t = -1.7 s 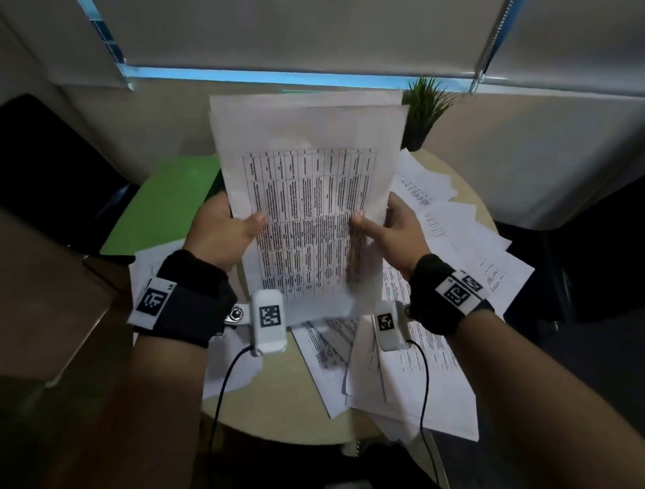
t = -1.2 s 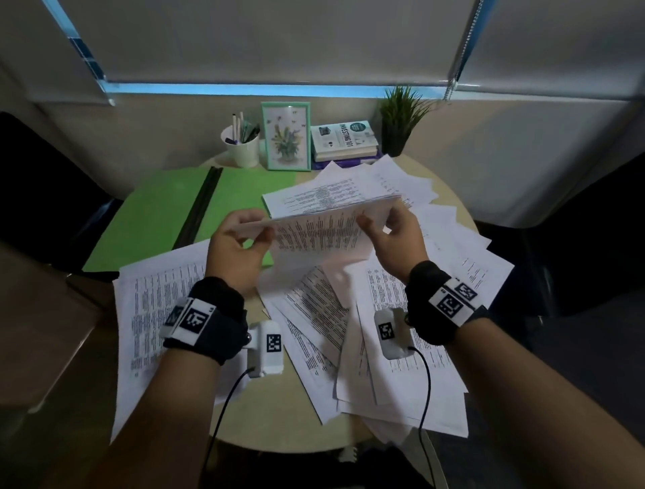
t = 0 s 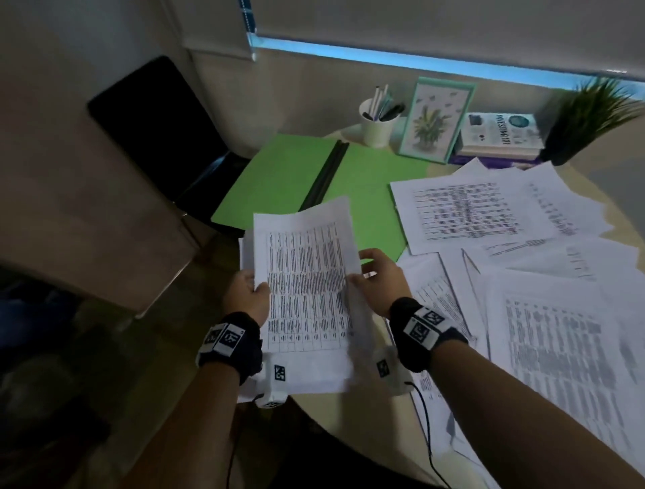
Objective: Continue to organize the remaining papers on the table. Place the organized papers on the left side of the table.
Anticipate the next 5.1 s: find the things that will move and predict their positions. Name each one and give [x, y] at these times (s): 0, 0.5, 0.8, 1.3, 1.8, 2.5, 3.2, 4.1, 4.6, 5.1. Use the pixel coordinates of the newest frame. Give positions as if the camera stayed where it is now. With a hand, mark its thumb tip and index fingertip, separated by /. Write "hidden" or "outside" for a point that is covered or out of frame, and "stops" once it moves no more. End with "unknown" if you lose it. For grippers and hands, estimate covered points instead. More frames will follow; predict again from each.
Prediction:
sheaf of printed papers: [307, 287] [287, 301] hidden hidden hidden hidden hidden hidden hidden hidden
stack of printed papers: [311, 310] [288, 298] [278, 294] [267, 184] [288, 202] [302, 216] [306, 238] [315, 260] [313, 300] [313, 299]
left hand: [263, 284]/[257, 273] [258, 284]/[234, 292] [253, 284]/[241, 286] [237, 219]/[233, 200] [239, 200]/[225, 192] [265, 236]/[238, 211] [264, 245]/[243, 228] [268, 268]/[259, 258] [271, 299]/[259, 289] [267, 297]/[257, 282]
right hand: [352, 272]/[357, 258] [325, 276]/[338, 281] [304, 282]/[326, 285] [328, 210]/[331, 204] [344, 213]/[353, 205] [342, 249]/[350, 237] [329, 257]/[338, 254] [333, 270]/[341, 266] [332, 308]/[360, 293] [336, 305]/[358, 304]

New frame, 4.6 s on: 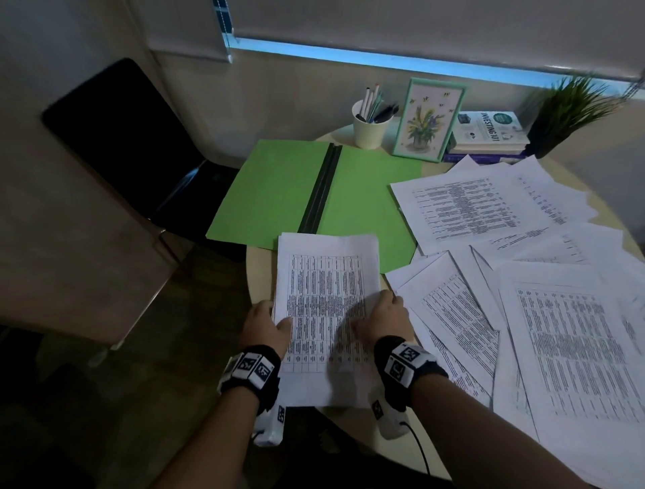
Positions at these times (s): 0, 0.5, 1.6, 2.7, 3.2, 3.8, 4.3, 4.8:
stack of printed papers: [326, 311] [324, 309] [285, 306] stops
sheaf of printed papers: [572, 351] [572, 351] [568, 345] [520, 311] [401, 312] [390, 310] [451, 359] [422, 338]
left hand: [290, 317]/[273, 307] [286, 316]/[270, 300] [502, 331]/[471, 311] [526, 278]/[490, 278] [399, 298]/[379, 300] [381, 295]/[361, 298] [390, 285]/[389, 298] [395, 312]/[389, 328]
right hand: [356, 319]/[382, 300] [361, 315]/[381, 311] [610, 347]/[636, 340] [571, 300]/[568, 297] [513, 220]/[546, 236] [534, 238]/[539, 234] [519, 320]/[512, 322] [565, 325]/[619, 305]

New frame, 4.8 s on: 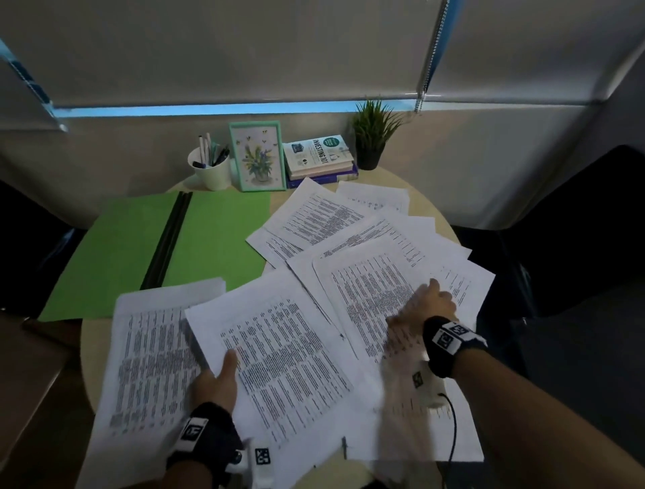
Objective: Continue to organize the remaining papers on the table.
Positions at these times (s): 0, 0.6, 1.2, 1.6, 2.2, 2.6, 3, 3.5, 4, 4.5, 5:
sheaf of printed papers: [280, 365] [287, 370] [286, 368] [283, 367] [286, 363] [288, 365] [287, 366] [284, 353] [258, 261] stops
left hand: [231, 351]/[233, 368] [250, 370]/[243, 370] [272, 378]/[258, 376] [269, 377]/[252, 377] [270, 374]/[245, 375] [265, 378]/[234, 383] [264, 370]/[244, 373] [278, 361]/[258, 358] [242, 280]/[223, 267] [207, 266]/[200, 256] [196, 259]/[195, 251]
right hand: [386, 318]/[428, 287] [388, 239]/[393, 242] [348, 301]/[357, 290] [354, 285]/[411, 271] [358, 301]/[414, 290] [370, 291]/[394, 284] [369, 287]/[387, 233] [322, 363]/[320, 288] [306, 261]/[310, 252] [296, 254]/[298, 246] [287, 267]/[297, 252]

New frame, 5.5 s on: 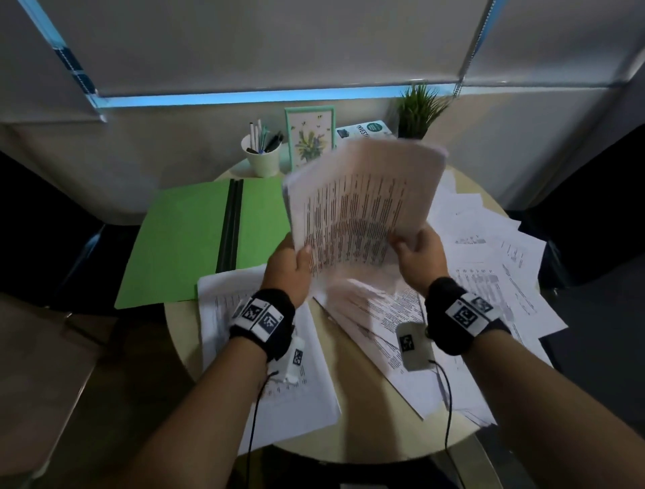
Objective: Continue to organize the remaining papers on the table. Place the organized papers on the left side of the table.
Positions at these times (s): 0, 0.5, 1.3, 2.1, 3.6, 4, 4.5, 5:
sheaf of printed papers: [358, 217] [270, 311] [254, 343] hidden hidden hidden hidden hidden
sheaf of printed papers: [479, 292] [479, 292] [479, 292] [479, 292] [530, 205] [450, 263] [415, 304] [394, 315]
loose printed sheets: hidden hidden hidden hidden [452, 183] [452, 183] [452, 183] [416, 195]
left hand: [306, 244]/[307, 240] [227, 311]/[217, 286] [213, 341]/[177, 315] [390, 263]/[371, 242] [405, 284]/[351, 250] [395, 307]/[382, 286] [387, 316]/[377, 313] [379, 334]/[358, 332]
right hand: [395, 238]/[398, 222] [310, 293]/[316, 269] [284, 312]/[298, 294] [423, 253]/[419, 247] [562, 185]/[564, 186] [481, 239]/[477, 236] [432, 264]/[432, 264] [430, 246]/[432, 245]

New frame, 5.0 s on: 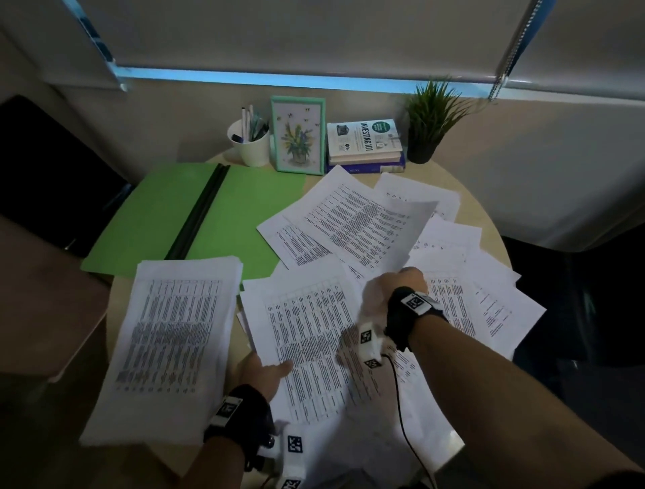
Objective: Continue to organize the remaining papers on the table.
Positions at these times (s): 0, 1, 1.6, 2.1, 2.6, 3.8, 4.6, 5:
sheaf of printed papers: [317, 348] [320, 308] [334, 291] [324, 306] [311, 277] [313, 241] [166, 339] [170, 338]
loose printed sheets: [363, 222] [391, 194] [347, 280] hidden hidden hidden hidden hidden
left hand: [291, 364]/[277, 354] [290, 322]/[281, 334] [299, 318]/[271, 317] [297, 323]/[274, 337] [293, 313]/[281, 307] [258, 259]/[257, 256] [126, 328]/[119, 298] [137, 327]/[99, 289]
right hand: [387, 281]/[396, 279] [442, 234]/[439, 236] [386, 369]/[399, 377] [382, 312]/[406, 293] [350, 285]/[390, 258] [362, 251]/[364, 245] [212, 301]/[213, 302] [218, 296]/[222, 296]

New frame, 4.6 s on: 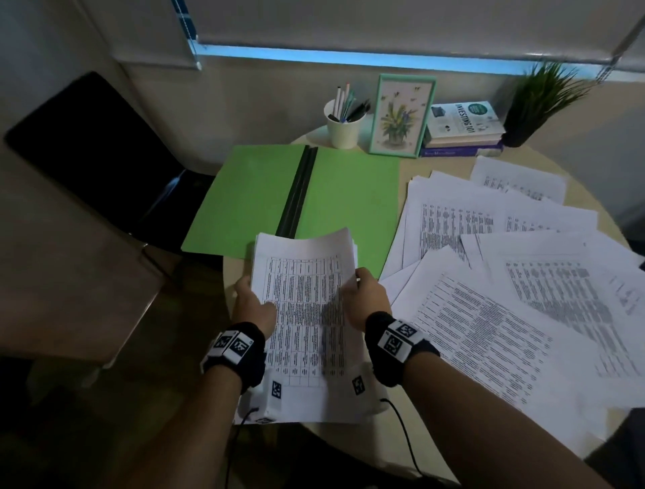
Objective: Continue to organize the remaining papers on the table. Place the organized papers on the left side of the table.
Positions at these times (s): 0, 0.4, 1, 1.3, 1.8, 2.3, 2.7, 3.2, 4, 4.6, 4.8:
sheaf of printed papers: [484, 338] [484, 338] [484, 338] [484, 338] [484, 338] [486, 335] [565, 270] [501, 276] [444, 303] [451, 310] [450, 311]
fanned printed sheets: [559, 302] [559, 302] [559, 302] [559, 302] [559, 302] [559, 302] [559, 302] [559, 302] [587, 272] [572, 297] [596, 281]
left hand: [263, 306]/[249, 277] [267, 306]/[228, 268] [266, 297]/[230, 272] [344, 272]/[335, 247] [442, 300]/[396, 261] [420, 286]/[409, 282] [503, 218]/[518, 201] [480, 278]/[426, 260] [411, 306]/[386, 293] [411, 313]/[388, 297] [412, 315]/[387, 299]
right hand: [353, 280]/[349, 281] [355, 275]/[353, 276] [356, 269]/[363, 260] [446, 281]/[446, 267] [568, 310]/[573, 302] [586, 309]/[586, 298] [537, 267]/[533, 253] [540, 256]/[544, 238] outside [619, 309]/[618, 307] outside

